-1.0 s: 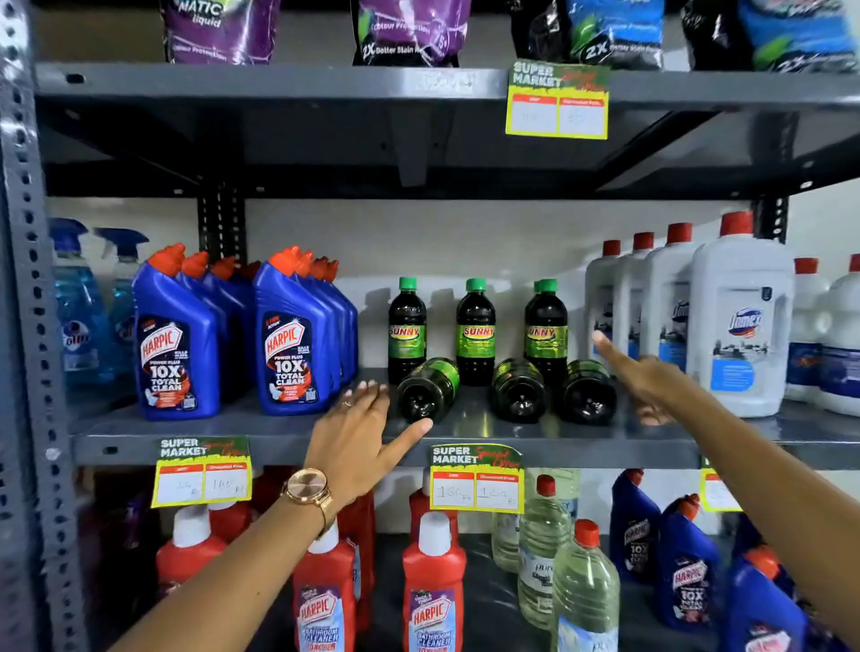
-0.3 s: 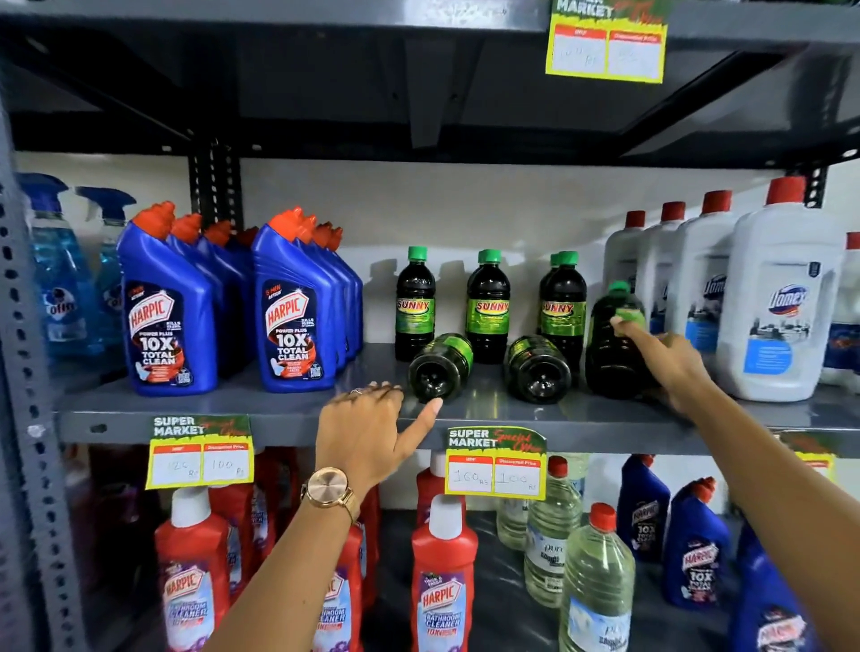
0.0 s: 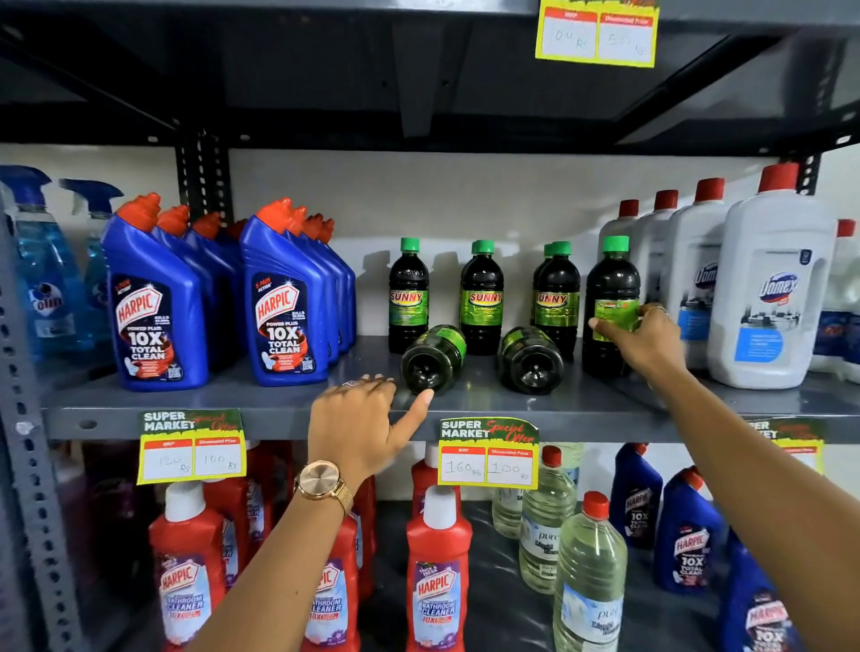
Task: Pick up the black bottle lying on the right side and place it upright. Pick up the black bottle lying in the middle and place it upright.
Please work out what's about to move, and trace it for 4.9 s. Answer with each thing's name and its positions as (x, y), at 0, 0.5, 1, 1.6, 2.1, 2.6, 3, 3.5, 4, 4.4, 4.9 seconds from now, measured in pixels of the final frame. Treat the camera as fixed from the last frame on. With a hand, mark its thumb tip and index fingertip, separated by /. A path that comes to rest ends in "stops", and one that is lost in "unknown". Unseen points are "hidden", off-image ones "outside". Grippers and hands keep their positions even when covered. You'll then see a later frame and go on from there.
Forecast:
black bottle with green cap: (611, 309) (607, 311) (593, 309) (578, 307) stops
black bottle with green cap: (529, 359) (529, 359) (529, 359) (529, 359) (529, 359) (518, 311) (499, 305) (495, 305) stops
black bottle with green cap: (434, 359) (434, 359) (434, 359) (434, 359) (434, 359) (434, 359) (434, 359) (434, 359) (434, 359) (434, 359) (433, 328)
left hand: (427, 386)/(390, 409) (428, 385)/(390, 408) (428, 383)/(391, 405) (426, 386)/(392, 407) (426, 387)/(390, 411) (425, 389)/(390, 414) (425, 389)/(389, 414) (425, 387)/(389, 413) (427, 389)/(392, 412) (418, 381)/(374, 406) (407, 385)/(378, 401)
right hand: (589, 317)/(630, 321) (578, 345)/(624, 336) (563, 347)/(599, 340) (560, 351)/(588, 343) (513, 314)/(544, 355) (498, 318)/(527, 339) (461, 319)/(526, 310) (476, 313)/(503, 314) (462, 328)/(512, 319) (444, 295)/(474, 346) (423, 312)/(450, 344)

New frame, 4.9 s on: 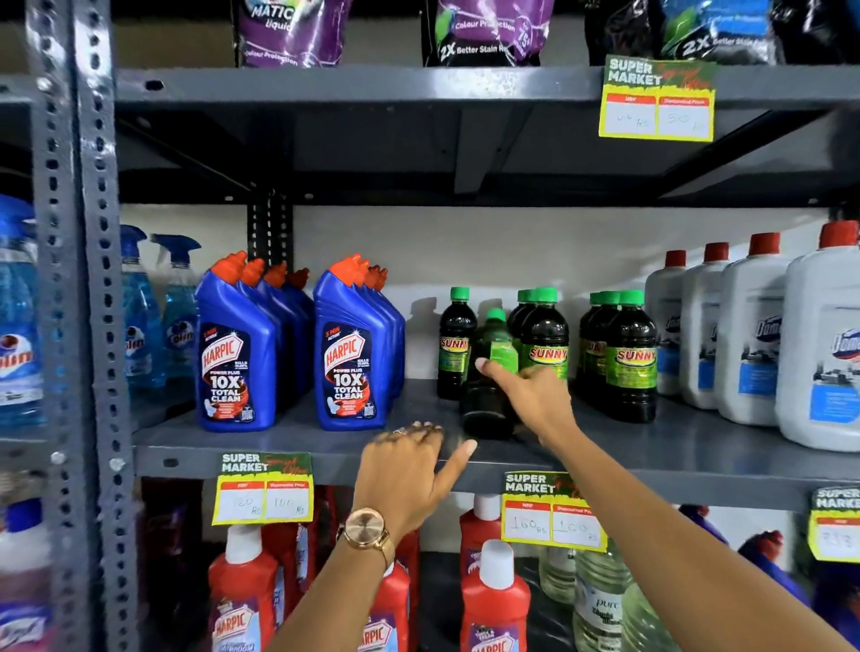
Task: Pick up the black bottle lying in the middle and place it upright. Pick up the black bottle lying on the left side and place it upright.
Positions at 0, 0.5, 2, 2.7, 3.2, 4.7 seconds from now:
black bottle with green cap: (490, 376) (470, 351) (465, 351) (464, 350) (465, 350) (476, 350)
left hand: (471, 435)/(436, 448) (464, 438)/(430, 452) (480, 403)/(419, 342) (477, 405)/(443, 381) (475, 405)/(441, 381) (583, 429)/(577, 419)
right hand: (480, 360)/(506, 393) (433, 365)/(482, 363) (523, 389)/(565, 397) (518, 402)/(548, 389) (518, 402)/(552, 387) (606, 396)/(627, 389)

